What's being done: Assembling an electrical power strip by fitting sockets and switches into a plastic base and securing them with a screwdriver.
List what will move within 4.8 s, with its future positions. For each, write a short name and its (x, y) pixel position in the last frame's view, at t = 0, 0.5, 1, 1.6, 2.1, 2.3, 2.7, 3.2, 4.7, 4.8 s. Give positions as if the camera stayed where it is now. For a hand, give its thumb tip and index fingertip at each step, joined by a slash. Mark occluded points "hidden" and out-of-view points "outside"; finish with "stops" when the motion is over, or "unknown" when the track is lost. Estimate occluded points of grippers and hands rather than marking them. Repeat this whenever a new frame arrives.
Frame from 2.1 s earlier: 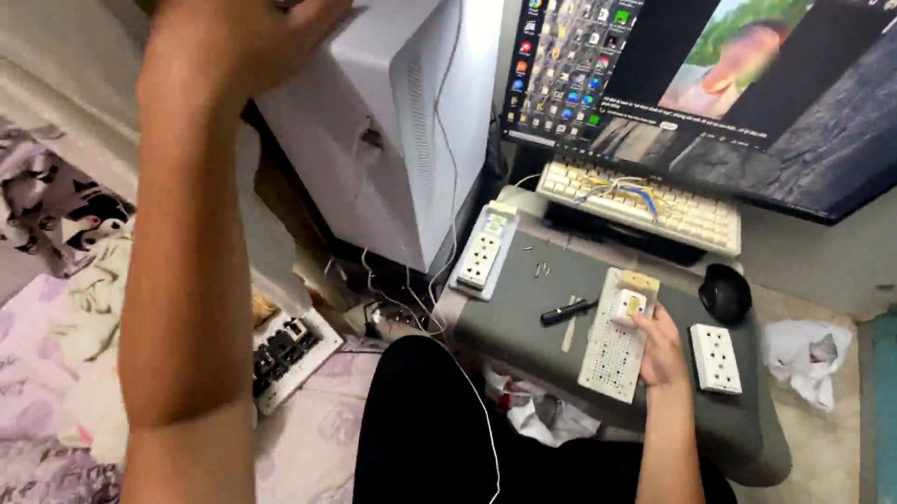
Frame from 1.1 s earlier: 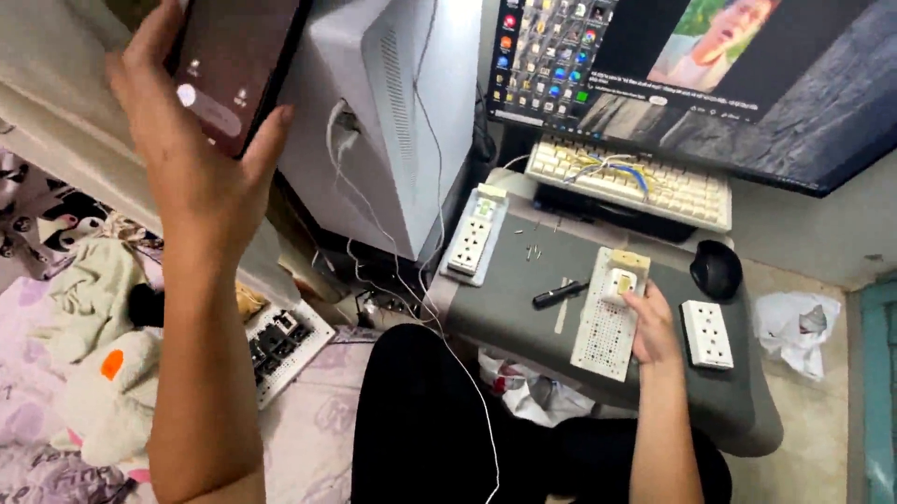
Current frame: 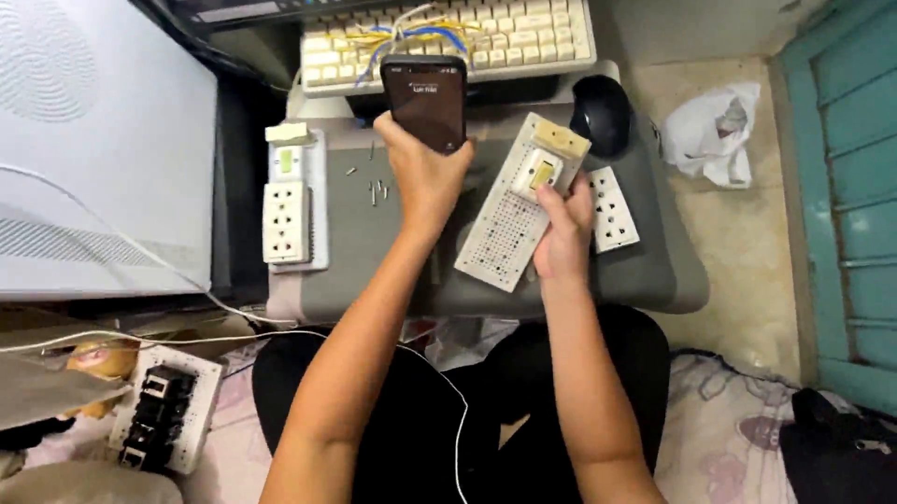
smartphone: (426, 102) (433, 83) (434, 103) (438, 103) (436, 110) (434, 112) (423, 121) stops
white perforated base board with switch and fuse: (521, 204) (518, 204) (515, 201) (512, 202) (512, 200) (512, 199) (509, 208) (496, 222) (482, 237) (487, 238)
slim screwdriver with blue cap: hidden hidden hidden (366, 120) (366, 120) (366, 120) (366, 120) hidden (394, 224) (393, 222)
left hand: (461, 143)/(402, 113) (480, 128)/(418, 115) (421, 152)/(409, 113) (467, 152)/(414, 122) (431, 146)/(418, 137) (420, 137)/(409, 143) (419, 216)/(400, 196) (377, 139)/(374, 133) (411, 244)/(403, 236) (404, 247)/(405, 237)
right hand: (538, 184)/(562, 152) (535, 186)/(547, 153) (532, 187)/(544, 154) (530, 185)/(540, 152) (529, 184)/(540, 151) (528, 184)/(540, 152) (522, 190)/(540, 155) (493, 203)/(508, 164) (469, 243)/(501, 178) (470, 245)/(503, 184)

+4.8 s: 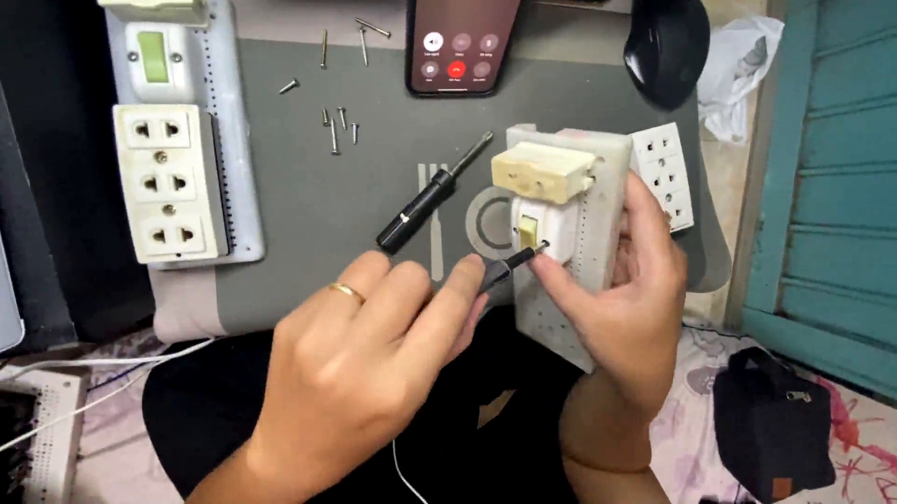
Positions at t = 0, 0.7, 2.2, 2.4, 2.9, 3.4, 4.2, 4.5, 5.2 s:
white perforated base board with switch and fuse: (566, 245) (572, 250) (574, 243) (566, 208) (576, 226) (589, 224) (601, 216) (603, 223) (613, 218)
slim screwdriver with blue cap: (498, 270) (495, 258) (477, 273) (456, 238) (481, 266) (447, 282) (494, 259) (517, 259) (504, 284)
left hand: (473, 287)/(468, 262) (470, 277)/(478, 259) (455, 273)/(480, 253) (426, 247)/(444, 229) (451, 270)/(469, 257) (456, 278)/(464, 264) (468, 261)/(493, 251) (474, 262)/(501, 258) (480, 283)/(492, 285)
right hand: (533, 251)/(605, 162) (533, 245)/(601, 172) (560, 246)/(608, 152) (579, 207)/(607, 123) (558, 240)/(634, 145) (542, 262)/(638, 191) (553, 256)/(649, 191) (559, 257)/(653, 189) (562, 266)/(666, 203)

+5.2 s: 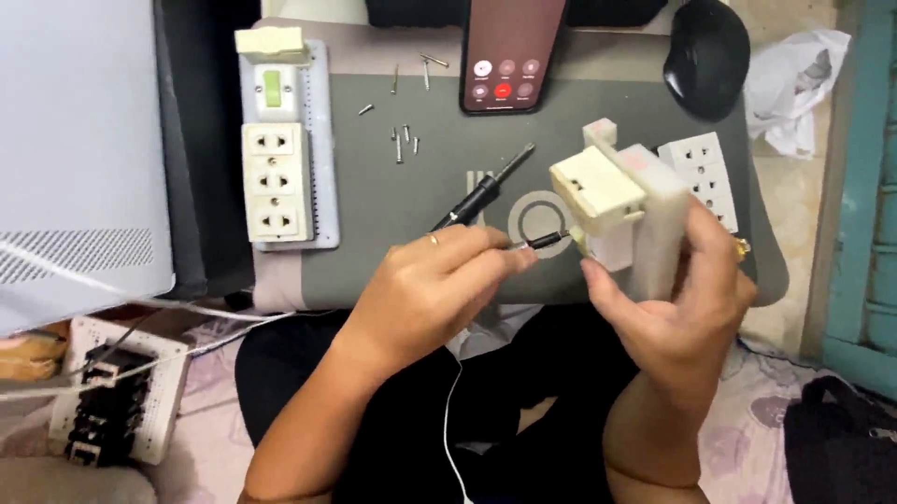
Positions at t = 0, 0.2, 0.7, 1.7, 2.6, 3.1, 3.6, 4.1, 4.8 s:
white perforated base board with switch and fuse: (635, 213) (637, 212) (786, 209) (628, 196) (675, 203) (672, 216) (628, 223) (679, 217) (685, 216)
slim screwdriver with blue cap: (521, 248) (535, 246) (461, 106) (432, 92) (583, 228) (535, 268) (519, 271) (541, 269) (587, 247)
left hand: (507, 257)/(518, 261) (526, 259)/(533, 249) (481, 129)/(450, 156) (472, 111)/(429, 140) (581, 252)/(574, 235) (529, 270)/(548, 277) (515, 283)/(538, 266) (559, 283)/(576, 265) (547, 279)/(573, 252)
right hand: (589, 257)/(682, 198) (595, 253)/(682, 184) (847, 209)/(891, 127) (671, 182)/(676, 123) (668, 206)/(765, 136) (606, 263)/(739, 209) (584, 266)/(681, 215) (622, 254)/(744, 206) (626, 250)/(743, 195)

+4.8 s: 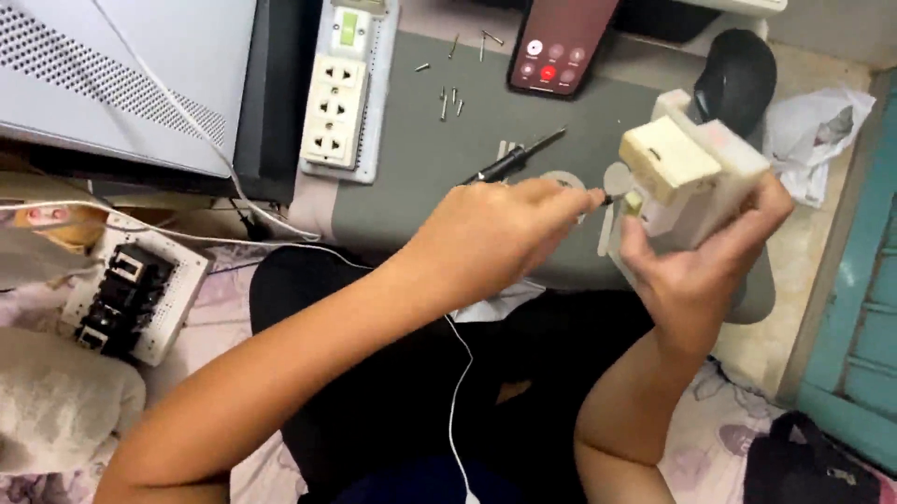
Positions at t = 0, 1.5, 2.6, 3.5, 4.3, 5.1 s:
white perforated base board with switch and fuse: (690, 182) (731, 189) (748, 184) (607, 182) (805, 192) (872, 225)
slim screwdriver with blue cap: (600, 203) (409, 161) stops
black screwdriver: (510, 160) (525, 154) (632, 127) hidden (592, 126) (592, 126)
left hand: (561, 222)/(588, 199) (523, 185)/(498, 155) (618, 168)/(607, 141) (547, 146)/(551, 123) (551, 185)/(562, 174) (703, 193)/(723, 191)
right hand: (633, 212)/(741, 165) (790, 195)/(803, 145) (826, 201)/(825, 149) (630, 168)/(676, 109) (889, 229)/(868, 138) outside

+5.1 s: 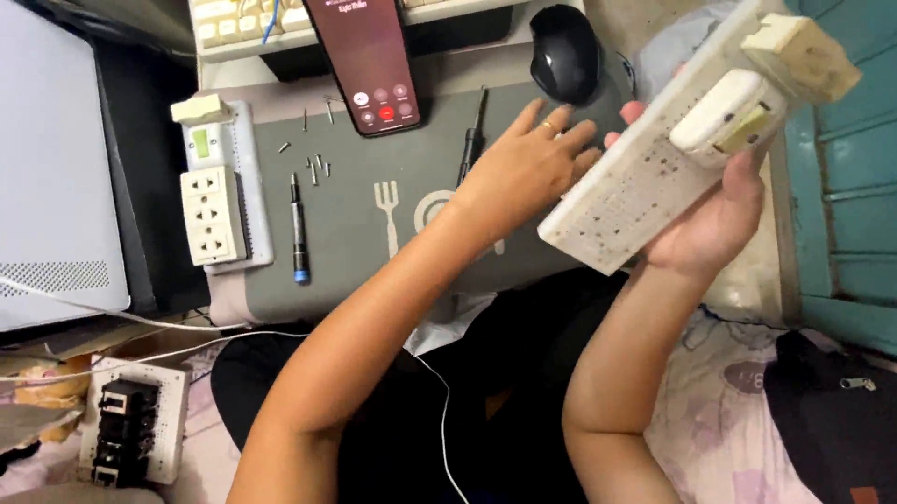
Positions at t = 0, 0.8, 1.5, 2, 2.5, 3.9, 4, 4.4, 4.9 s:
white perforated base board with switch and fuse: (684, 147) (745, 141) (751, 136) (548, 164) (483, 184) (484, 189) stops
black socket body with brass contacts: hidden (570, 170) (581, 172) (354, 166) (375, 205) (402, 202) stops
left hand: (564, 164)/(579, 156) (527, 126)/(498, 97) (529, 189)/(559, 140) (356, 210)/(347, 156) (381, 238)/(366, 195) (385, 227)/(359, 203) (387, 232)/(359, 205) stops
right hand: (734, 160)/(741, 86) (807, 167)/(773, 76) (811, 160)/(773, 71) (589, 139)/(577, 97) (521, 176)/(534, 131) (453, 222)/(488, 155) (456, 223)/(499, 158) stops

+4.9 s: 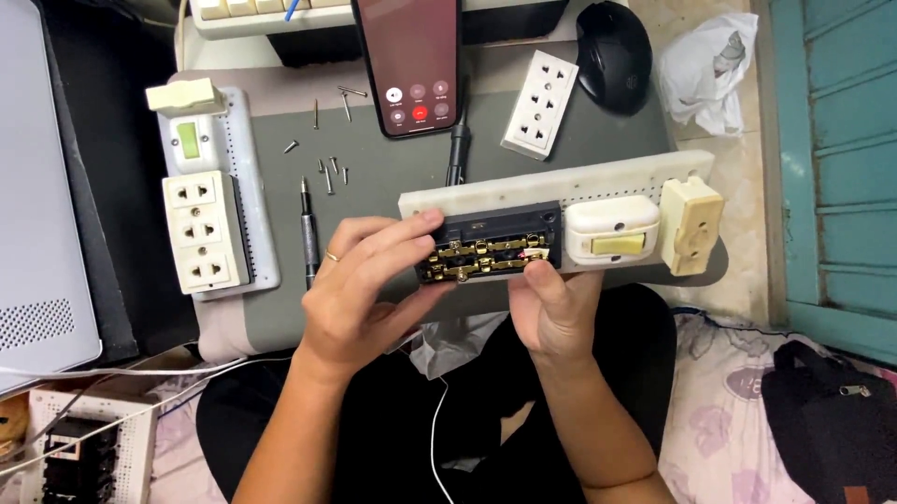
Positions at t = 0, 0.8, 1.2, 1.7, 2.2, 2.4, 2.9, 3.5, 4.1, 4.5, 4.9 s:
white perforated base board with switch and fuse: (561, 218) (580, 216) (575, 215) (579, 218) (581, 211) (581, 212) (581, 220) (579, 220) (595, 215) (617, 181) (595, 178)
black socket body with brass contacts: (492, 244) (502, 241) (500, 242) (502, 241) (506, 236) (504, 236) (503, 241) (501, 242) (512, 238) (563, 188) (534, 190)
left hand: (450, 274)/(426, 244) (446, 282)/(405, 224) (444, 286)/(409, 223) (447, 276)/(416, 216) (440, 273)/(416, 220) (437, 273)/(417, 218) (437, 270)/(421, 215) (440, 271)/(424, 221) (440, 269)/(423, 213) (301, 215)/(293, 183) (337, 203)/(329, 194)
right hand: (527, 260)/(567, 185) (549, 252)/(587, 179) (551, 251)/(575, 183) (548, 254)/(591, 182) (553, 245)/(586, 176) (553, 245)/(587, 177) (545, 249)/(591, 185) (542, 253)/(589, 187) (554, 242)/(607, 187) (590, 198)/(627, 157) (567, 189)/(611, 148)

